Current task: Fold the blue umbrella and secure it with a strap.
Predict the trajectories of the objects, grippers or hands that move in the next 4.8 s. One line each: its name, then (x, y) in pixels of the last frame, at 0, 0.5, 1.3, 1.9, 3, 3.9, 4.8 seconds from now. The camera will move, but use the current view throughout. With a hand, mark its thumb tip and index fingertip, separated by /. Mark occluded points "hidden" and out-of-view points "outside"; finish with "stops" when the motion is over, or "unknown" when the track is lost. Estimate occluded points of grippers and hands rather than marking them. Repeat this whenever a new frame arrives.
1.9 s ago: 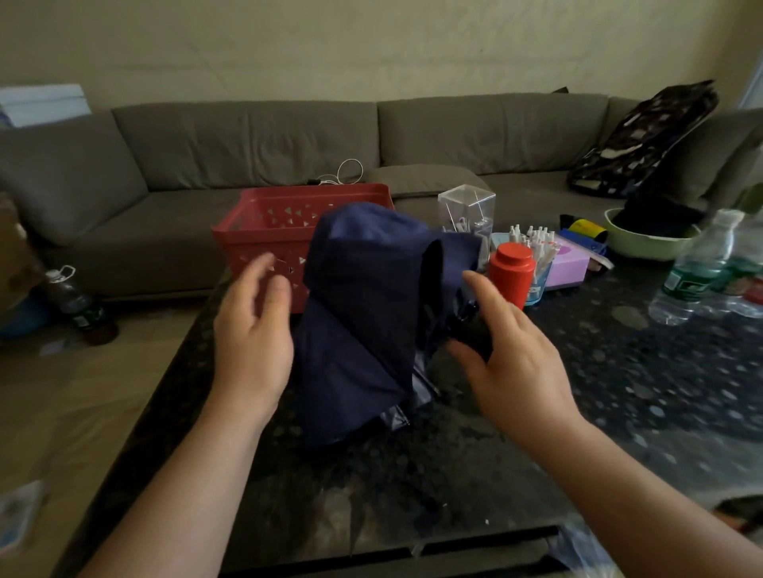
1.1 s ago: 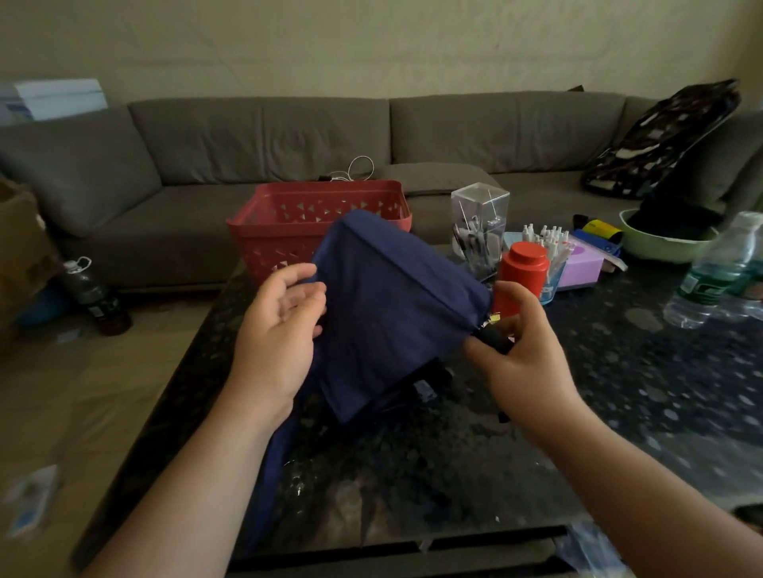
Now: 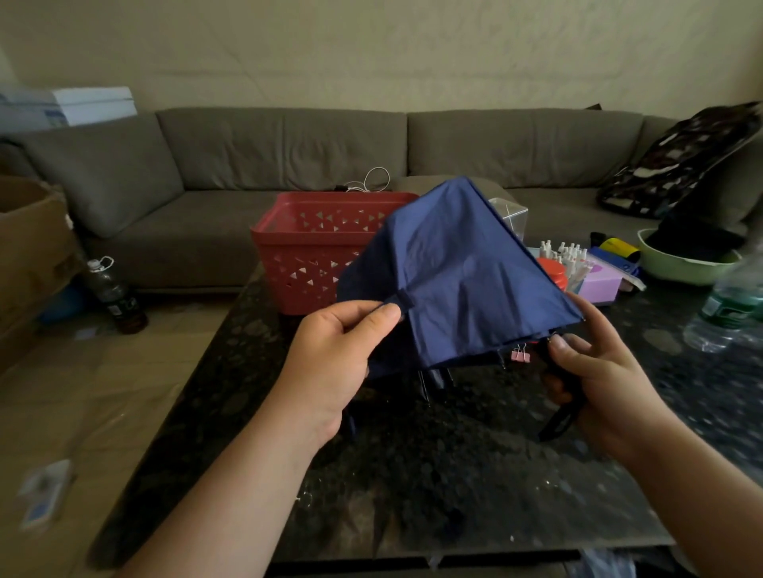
navy blue folding umbrella: (453, 292) (440, 294) (366, 299) (379, 290) (394, 333) (442, 384) (445, 391)
left hand: (387, 307)/(400, 315) (397, 306)/(404, 267) (371, 258)/(277, 251) (390, 285)/(273, 252) (418, 352)/(442, 296) (433, 342)/(425, 312) (438, 355)/(420, 300)
right hand: (547, 343)/(554, 294) (507, 343)/(539, 286) (425, 391)/(453, 317) (385, 406)/(418, 312) (469, 380)/(467, 251) (541, 277)/(542, 270) (459, 325)/(463, 323)

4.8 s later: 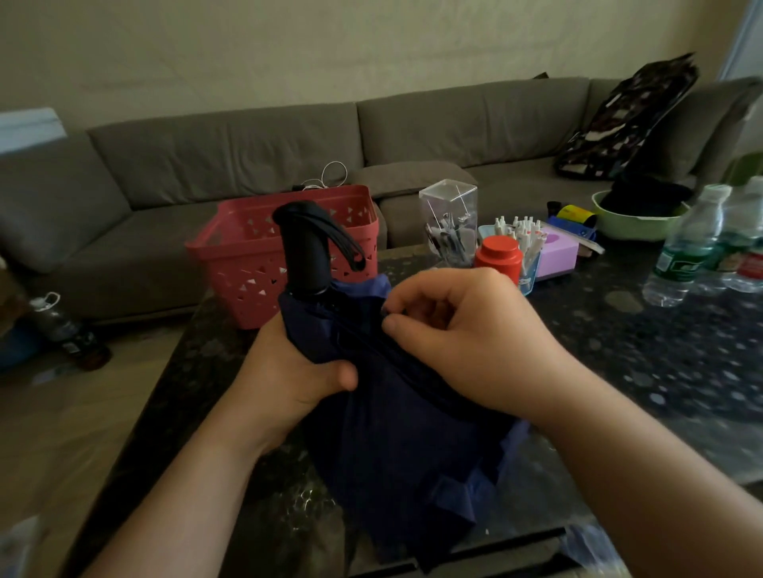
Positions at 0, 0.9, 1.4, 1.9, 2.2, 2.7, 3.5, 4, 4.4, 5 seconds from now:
navy blue folding umbrella: (381, 399) (355, 347) (361, 352) (388, 405) (374, 360) (374, 360) (405, 411) (406, 406) (424, 415) (434, 429)
left hand: (364, 364)/(357, 300) (335, 332)/(311, 289) (350, 345)/(316, 294) (405, 388)/(361, 320) (364, 344)/(330, 303) (361, 346)/(337, 303) (415, 381)/(375, 333) (402, 371)/(379, 333) (421, 375)/(405, 339) (430, 371)/(416, 352)
right hand: (388, 326)/(390, 323) (483, 292)/(477, 288) (464, 299)/(456, 292) (356, 308)/(351, 301) (449, 241)/(438, 230) (494, 278)/(491, 276) (379, 328)/(379, 335) (401, 312)/(389, 297) (376, 284)/(378, 269) (378, 262)/(400, 269)

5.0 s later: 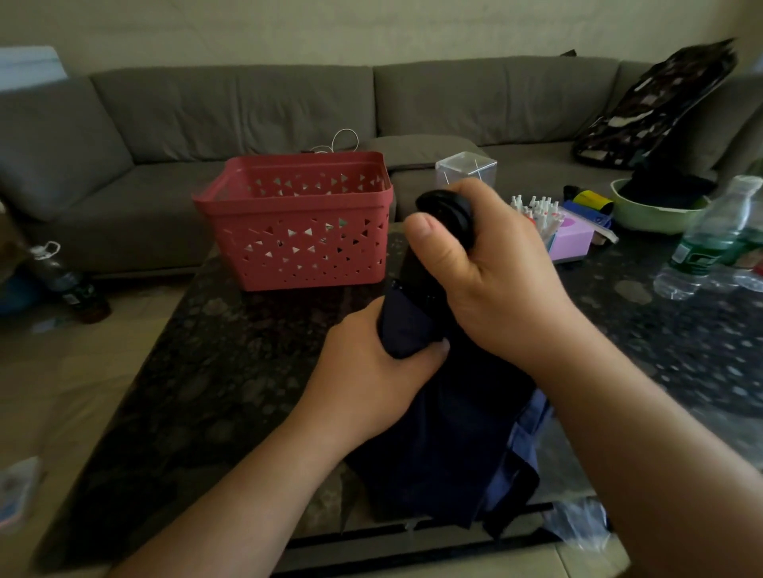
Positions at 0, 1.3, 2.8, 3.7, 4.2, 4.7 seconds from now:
navy blue folding umbrella: (447, 393) (421, 384) (335, 382) (384, 250) (371, 252) (422, 267)
left hand: (444, 338)/(430, 318) (431, 337)/(418, 326) (389, 384)/(408, 332) (445, 327)/(435, 265) (395, 294)/(314, 208) (401, 335)/(416, 269)
right hand: (406, 216)/(427, 226) (440, 199)/(430, 226) (367, 387)/(398, 360) (415, 324)/(429, 317) (356, 386)/(378, 308) (424, 267)/(426, 261)

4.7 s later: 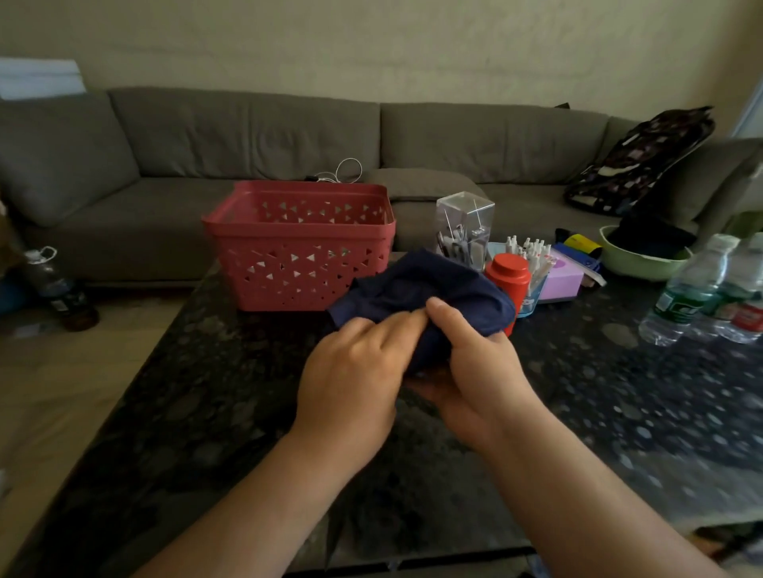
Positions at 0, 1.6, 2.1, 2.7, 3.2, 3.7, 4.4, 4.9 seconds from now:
navy blue folding umbrella: (423, 304) (331, 281) (333, 296) (342, 310) (365, 350) (373, 448) (352, 454) (361, 449)
left hand: (399, 368)/(418, 305) (311, 260)/(230, 230) unknown
right hand: (425, 304)/(427, 298) (367, 356)/(362, 336) (433, 335)/(416, 301) (465, 307)/(474, 281) (430, 331)/(429, 296) (420, 410)/(416, 385) (413, 376)/(405, 369) (404, 391)/(397, 390)

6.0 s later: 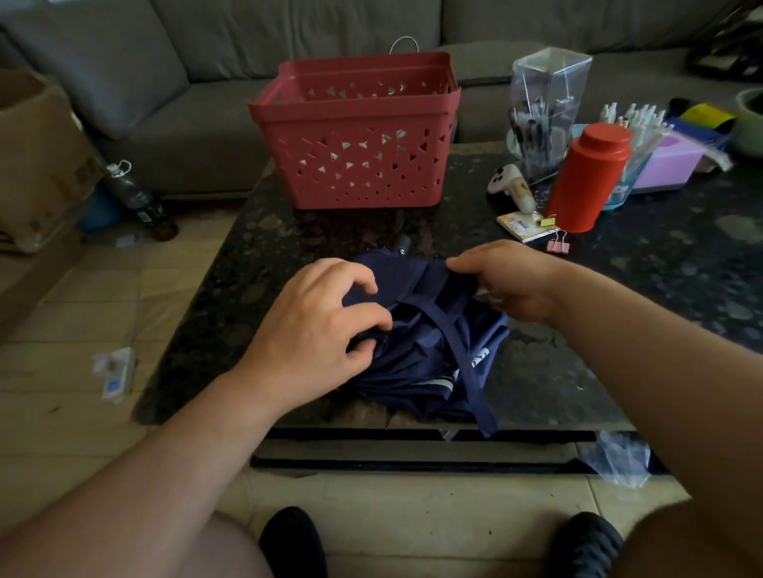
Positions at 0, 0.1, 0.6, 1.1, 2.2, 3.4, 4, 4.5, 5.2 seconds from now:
navy blue folding umbrella: (411, 334) (410, 334) (413, 333) (409, 332) (426, 331) (425, 327) (424, 324) stops
left hand: (368, 337)/(379, 328) (366, 331)/(381, 327) (370, 341)/(374, 348) (367, 333)/(375, 352) (402, 338)/(421, 326) (414, 345)/(421, 330) (406, 352)/(412, 353) (422, 357)/(440, 346) (419, 345)/(423, 355)
right hand: (444, 266)/(450, 277) (451, 264)/(461, 274) (444, 260)/(447, 272) (443, 262)/(445, 274) (470, 273)/(474, 278) (487, 280)/(492, 294) (489, 290)/(487, 294) (488, 281)/(502, 293) (495, 286)/(490, 274)

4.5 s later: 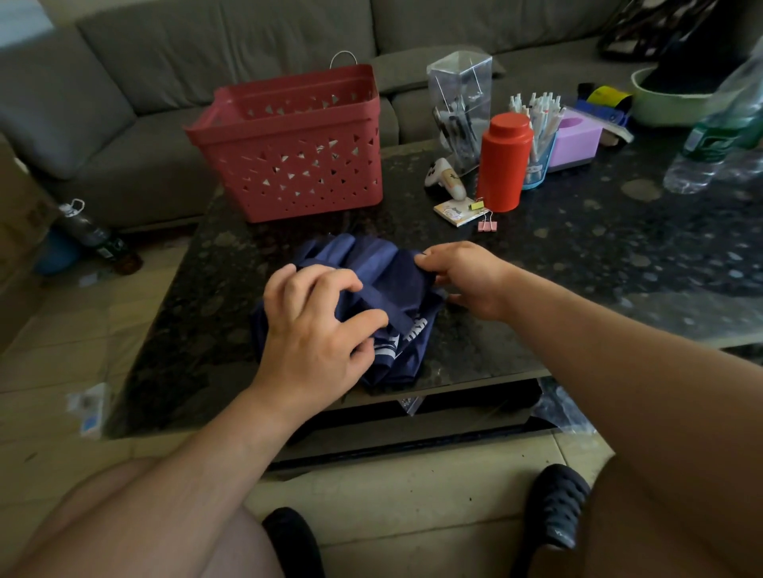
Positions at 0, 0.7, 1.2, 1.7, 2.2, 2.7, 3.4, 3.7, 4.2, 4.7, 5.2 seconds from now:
navy blue folding umbrella: (355, 307) (357, 307) (355, 308) (355, 308) (356, 305) (346, 308) (346, 309) (346, 308) (344, 309) (356, 310) (335, 311)
left hand: (359, 332)/(373, 320) (354, 322)/(359, 330) (364, 327)/(368, 326) (344, 330)/(353, 324) (349, 331)/(364, 327) (367, 364)/(391, 349) (362, 352)/(383, 336) (376, 357)/(380, 345) (385, 342)/(391, 337) (303, 271)/(303, 250) (269, 277)/(293, 297)
right hand: (415, 261)/(425, 268) (424, 265)/(418, 254) (431, 270)/(433, 271) (420, 244)/(425, 249) (423, 242)/(425, 248) (417, 306)/(421, 305) (430, 270)/(440, 283) (430, 264)/(439, 276) (427, 255)/(429, 265) (447, 240)/(445, 242) (364, 280)/(405, 300)

